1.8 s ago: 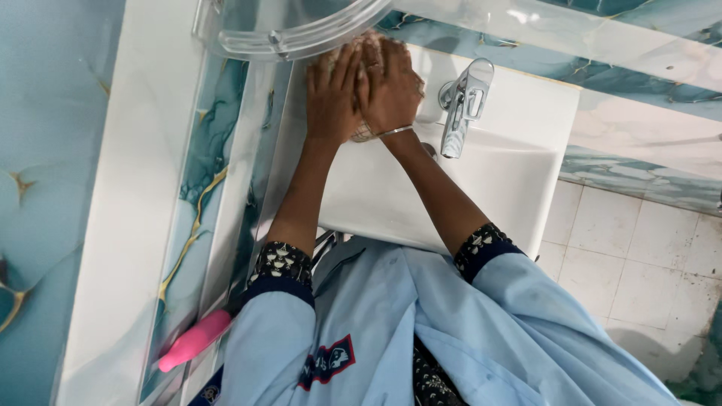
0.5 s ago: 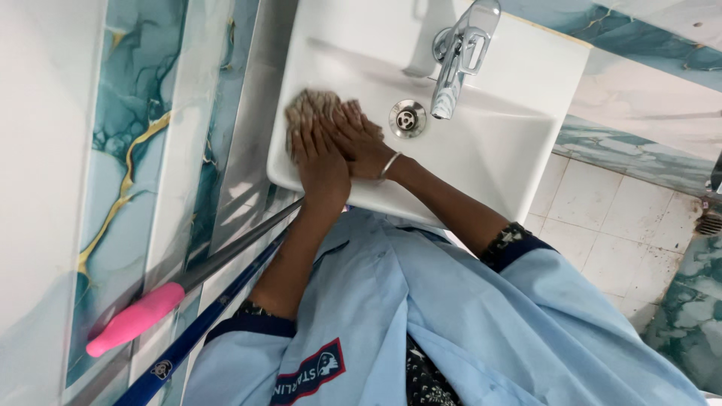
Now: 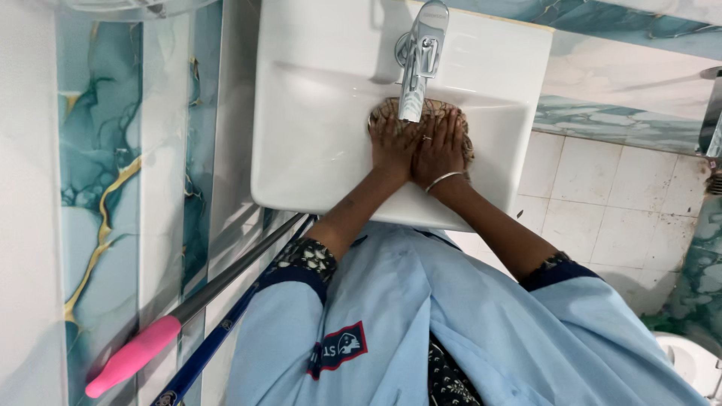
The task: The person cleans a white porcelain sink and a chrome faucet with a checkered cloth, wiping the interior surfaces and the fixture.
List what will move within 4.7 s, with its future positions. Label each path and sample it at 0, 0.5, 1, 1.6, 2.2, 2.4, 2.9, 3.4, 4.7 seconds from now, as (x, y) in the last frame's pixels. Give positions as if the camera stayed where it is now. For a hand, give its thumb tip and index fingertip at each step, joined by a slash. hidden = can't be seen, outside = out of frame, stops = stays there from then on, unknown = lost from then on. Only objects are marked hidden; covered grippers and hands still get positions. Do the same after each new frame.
beige checkered cloth: (420, 126) (326, 165) (498, 108) (507, 104) (509, 73) (493, 133) (328, 162) (398, 136) (300, 136)
left hand: (419, 169)/(419, 130) (356, 203)/(326, 167) (458, 135)/(451, 102) (483, 155)/(508, 113) (483, 138)/(512, 89) (462, 184)/(476, 137) (346, 188)/(338, 172) (397, 160)/(394, 133) (327, 154)/(305, 135)
right hand: (415, 144)/(435, 112) (340, 195)/(324, 168) (468, 127)/(472, 102) (491, 152)/(521, 106) (489, 123)/(528, 82) (463, 163)/(486, 133) (347, 187)/(335, 164) (398, 161)/(404, 128) (322, 198)/(305, 150)

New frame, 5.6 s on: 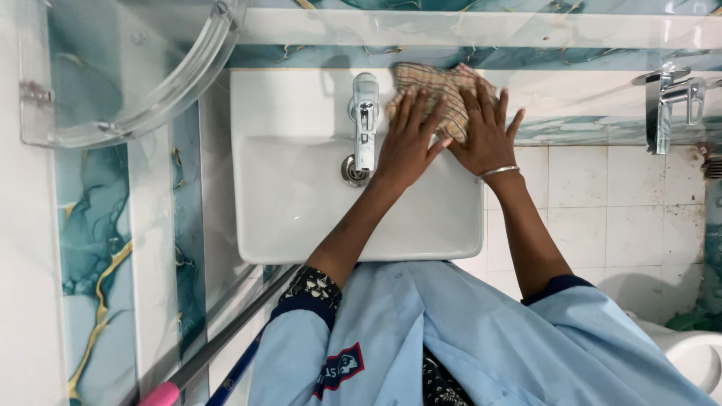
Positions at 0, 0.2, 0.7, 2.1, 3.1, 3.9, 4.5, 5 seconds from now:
beige checkered cloth: (438, 99) (411, 95) (461, 106) (238, 110) (270, 136) (369, 160) (373, 199) (286, 156)
left hand: (448, 136)/(439, 93) (423, 135)/(413, 101) (472, 149)/(474, 110) (250, 137)/(227, 119) (284, 165)/(265, 138) (390, 192)/(377, 165) (398, 222)/(382, 210) (291, 186)/(277, 167)
right hand: (441, 140)/(460, 88) (414, 138)/(417, 81) (453, 140)/(488, 102) (250, 136)/(236, 101) (285, 191)/(270, 145) (386, 202)/(374, 158) (392, 235)/(378, 202) (294, 197)/(281, 156)

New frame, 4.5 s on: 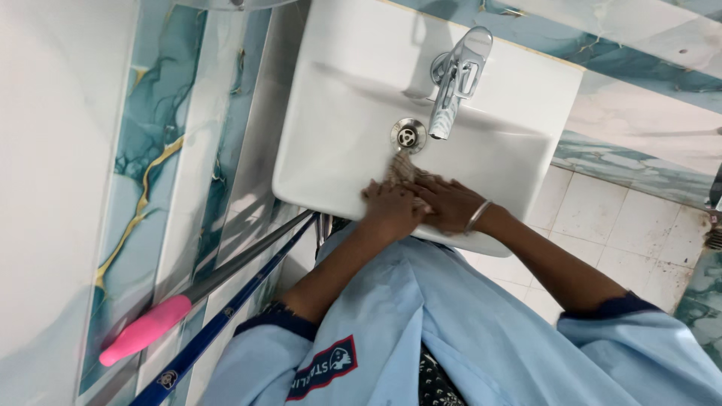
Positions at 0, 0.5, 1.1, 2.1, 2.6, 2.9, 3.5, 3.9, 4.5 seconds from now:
beige checkered cloth: (406, 180) (332, 110) (426, 146) (518, 68) (547, 104) (486, 88) (472, 125) (359, 63) (334, 120)
left hand: (425, 210)/(409, 195) (330, 142)/(322, 117) (437, 203)/(424, 162) (520, 134)/(503, 87) (560, 171)/(570, 123) (488, 129)/(476, 88) (459, 175)/(439, 134) (401, 92)/(372, 52) (369, 151)/(335, 122)
right hand: (417, 221)/(410, 185) (326, 155)/(326, 109) (425, 174)/(423, 143) (491, 129)/(508, 71) (516, 145)/(539, 105) (444, 120)/(455, 67) (434, 148)/(438, 117) (360, 89)/(371, 44) (347, 157)/(336, 122)

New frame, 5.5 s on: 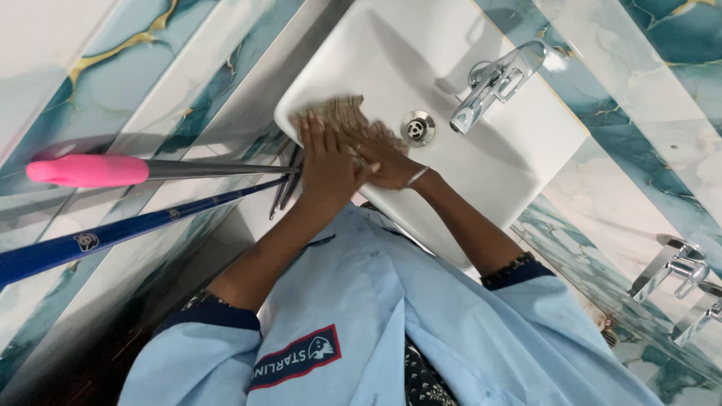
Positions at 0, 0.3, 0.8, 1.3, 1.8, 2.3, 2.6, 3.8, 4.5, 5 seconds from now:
beige checkered cloth: (342, 126) (450, 192) (325, 70) (433, 212) (378, 81) (483, 199) (386, 116) (549, 131) (555, 153) (456, 78)
left hand: (375, 165)/(338, 127) (465, 256)/(461, 224) (354, 142)/(318, 79) (467, 272)/(440, 238) (384, 146)/(371, 92) (483, 227)/(479, 203) (388, 150)/(368, 143) (516, 177)/(545, 132) (516, 200)/(549, 151) (440, 157)/(440, 96)
right hand: (351, 175)/(342, 133) (451, 232)/(445, 199) (316, 114)/(326, 64) (436, 247)/(426, 213) (368, 123)/(372, 82) (468, 224)/(482, 208) (381, 163)/(386, 131) (531, 148)/(555, 115) (535, 160)/(566, 131) (449, 100)/(460, 67)

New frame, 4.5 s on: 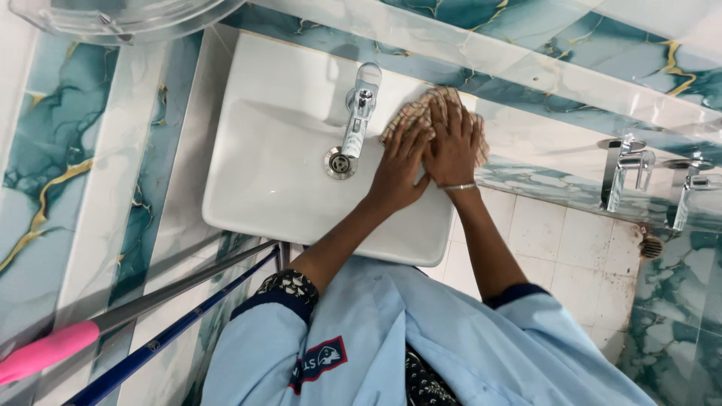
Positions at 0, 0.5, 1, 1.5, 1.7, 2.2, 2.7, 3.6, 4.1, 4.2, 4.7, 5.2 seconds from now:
beige checkered cloth: (434, 124) (321, 109) (250, 89) (380, 174) (376, 170) (265, 180) (322, 143) (296, 162) (282, 135) (329, 148) (416, 133) (310, 106)
left hand: (428, 177)/(424, 128) (353, 171)/(321, 126) (262, 127)/(216, 94) (400, 228)/(390, 184) (388, 216)/(372, 170) (303, 214)/(269, 185) (335, 185)/(322, 147) (326, 205)/(304, 175) (315, 168)/(290, 132) (353, 185)/(330, 152) (408, 173)/(391, 145) (325, 139)/(286, 123)
right hand: (425, 136)/(435, 101) (323, 130)/(315, 102) (231, 108)/(215, 83) (393, 212)/(393, 178) (380, 205)/(385, 167) (290, 207)/(272, 182) (327, 182)/(321, 138) (320, 199)/(304, 172) (303, 166)/(292, 135) (346, 187)/(341, 155) (414, 155)/(405, 136) (290, 129)/(273, 110)

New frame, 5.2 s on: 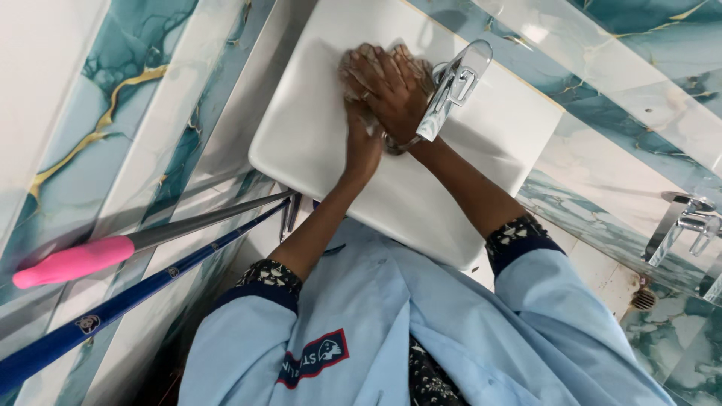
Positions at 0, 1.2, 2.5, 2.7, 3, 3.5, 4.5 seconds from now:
beige checkered cloth: (384, 77) (391, 145) (413, 148) (359, 112) (350, 180) (488, 111) (497, 158)
left hand: (386, 116)/(351, 88) (408, 172)/(398, 137) (431, 199)/(417, 145) (380, 164)/(362, 109) (380, 204)/(361, 172) (454, 151)/(439, 114) (498, 212)/(497, 171)
right hand: (358, 95)/(348, 70) (402, 183)/(407, 147) (417, 191)/(424, 149) (359, 157)/(368, 109) (372, 215)/(362, 173) (444, 142)/(450, 119) (476, 186)/(512, 153)

